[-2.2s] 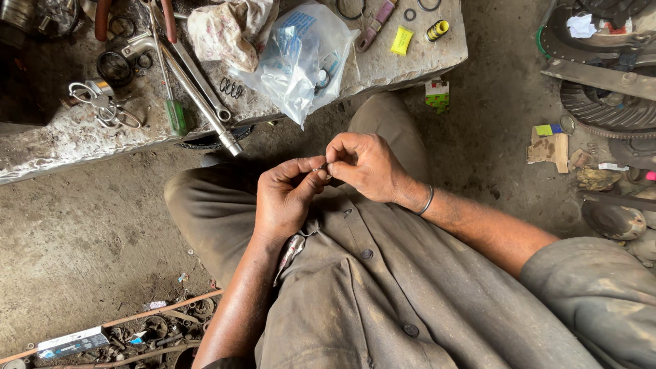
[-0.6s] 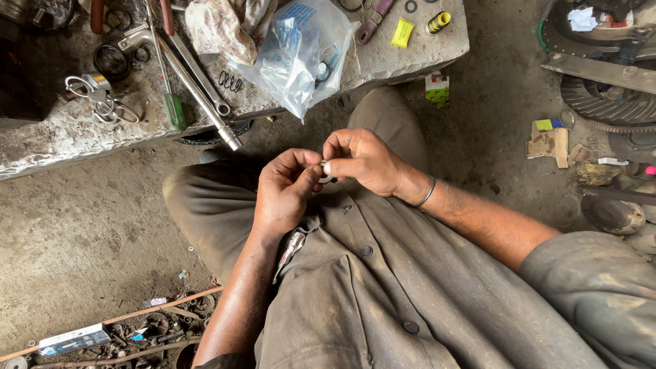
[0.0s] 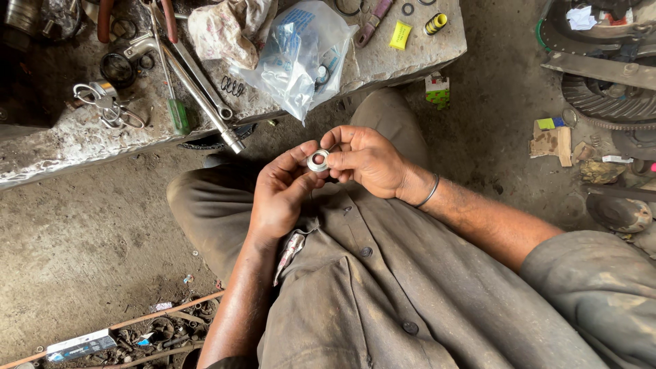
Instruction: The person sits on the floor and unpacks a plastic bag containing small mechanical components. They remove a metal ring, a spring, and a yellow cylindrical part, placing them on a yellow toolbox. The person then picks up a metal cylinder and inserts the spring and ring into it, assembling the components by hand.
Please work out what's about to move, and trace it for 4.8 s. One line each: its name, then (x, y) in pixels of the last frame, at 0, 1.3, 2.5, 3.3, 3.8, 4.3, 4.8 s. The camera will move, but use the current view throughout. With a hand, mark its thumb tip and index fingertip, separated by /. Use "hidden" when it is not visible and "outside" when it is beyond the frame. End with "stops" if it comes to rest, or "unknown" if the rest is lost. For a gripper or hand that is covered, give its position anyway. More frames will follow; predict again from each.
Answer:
small silver metal ring washer: (319, 160) (315, 154) (319, 165) hidden hidden (301, 144) (305, 148)
left hand: (314, 170)/(316, 147) (297, 143)/(312, 157) (314, 157)/(327, 152) (306, 146)/(311, 138) (301, 131)/(309, 120) (280, 127)/(306, 114) (296, 134)/(317, 115)
right hand: (329, 158)/(324, 150) (327, 154)/(324, 165) (322, 151)/(325, 168) (314, 72)/(311, 76) (324, 76)/(324, 79) (326, 137)/(328, 135) (315, 155)/(318, 146)

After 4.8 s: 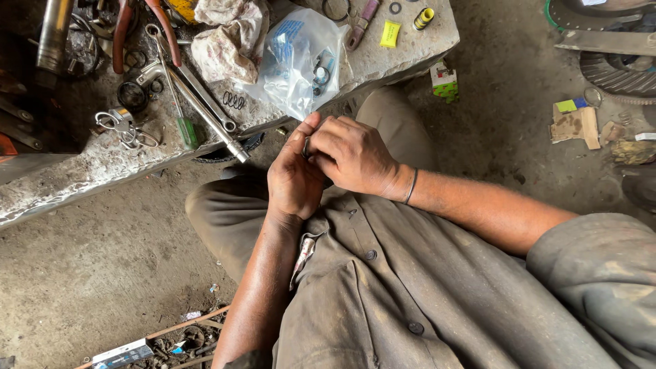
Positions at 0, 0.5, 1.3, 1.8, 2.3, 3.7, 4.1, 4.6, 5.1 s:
small silver metal ring washer: (306, 149) (322, 147) (320, 149) (311, 149) (311, 147) (319, 164) outside outside outside
left hand: (297, 136)/(317, 116) (310, 150)/(328, 131) (326, 161)/(324, 139) (313, 156)/(311, 136) (308, 153)/(316, 140) (310, 164)/(316, 171) (323, 174)/(326, 170) (321, 174)/(322, 170) (328, 149)/(316, 141)
right hand: (316, 155)/(318, 146) (321, 155)/(335, 145) (322, 146)/(330, 144) (323, 148)/(317, 144) (324, 148)/(322, 148) (324, 154)/(326, 167) (425, 1)/(414, 17) outside (338, 106)/(342, 98)

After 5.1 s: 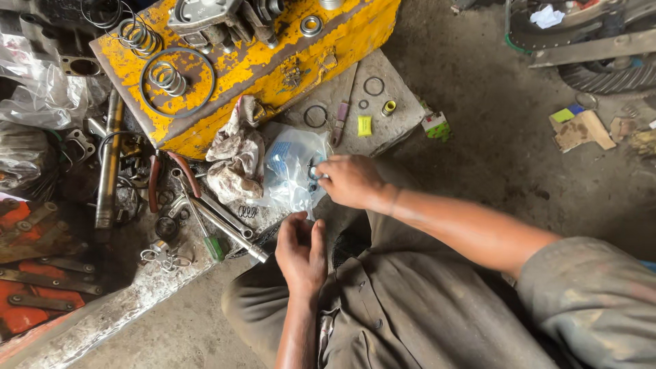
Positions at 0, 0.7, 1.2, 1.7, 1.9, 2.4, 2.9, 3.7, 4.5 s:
stepped silver metal cylinder: (330, 3) (330, 3) (330, 3) (330, 3) outside (317, 233) (307, 235) (318, 231) (313, 230)
small black rubber O-ring: hidden hidden (324, 142) outside outside (321, 213) (327, 210) (320, 118) (320, 118)
left hand: (318, 224)/(307, 219) (325, 229)/(321, 224) (324, 228)/(321, 225) (323, 229)/(320, 226) (324, 231)/(321, 228) (334, 240)/(309, 210) (313, 243)/(304, 217) (323, 243)/(314, 217) (316, 240)/(311, 216)
right hand: (319, 182)/(321, 173) (313, 170)/(317, 159) (309, 146)/(320, 142) outside outside (323, 206)/(326, 204) (334, 203)/(339, 202) (339, 83)/(340, 80) (340, 153)/(334, 147)

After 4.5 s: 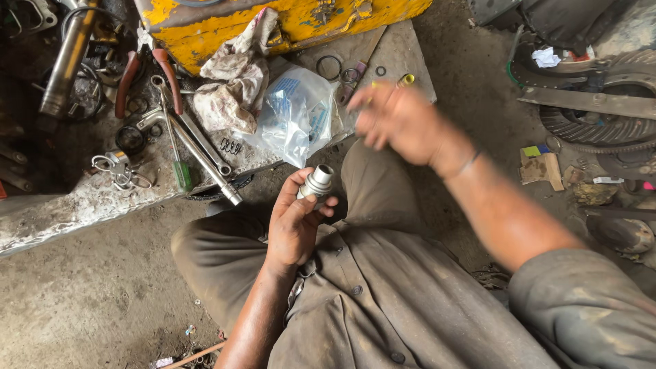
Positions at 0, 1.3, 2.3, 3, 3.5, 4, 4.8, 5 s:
stepped silver metal cylinder: (316, 183) (307, 195) (309, 194) (336, 216) (332, 208) (337, 216) (297, 175) (286, 90)
left hand: (311, 198)/(312, 173) (320, 207)/(306, 182) (293, 190)/(305, 187) (310, 199)/(316, 184) (341, 218)/(326, 182) (351, 232)/(327, 181) (312, 185)/(284, 149) (295, 113)/(260, 75)
right hand: (363, 117)/(358, 109) (324, 198)/(319, 187) (321, 191)/(314, 189) (325, 184)/(318, 200) (339, 201)/(325, 195) (332, 192)/(323, 202) (428, 270)/(403, 262) (402, 257)/(384, 247)

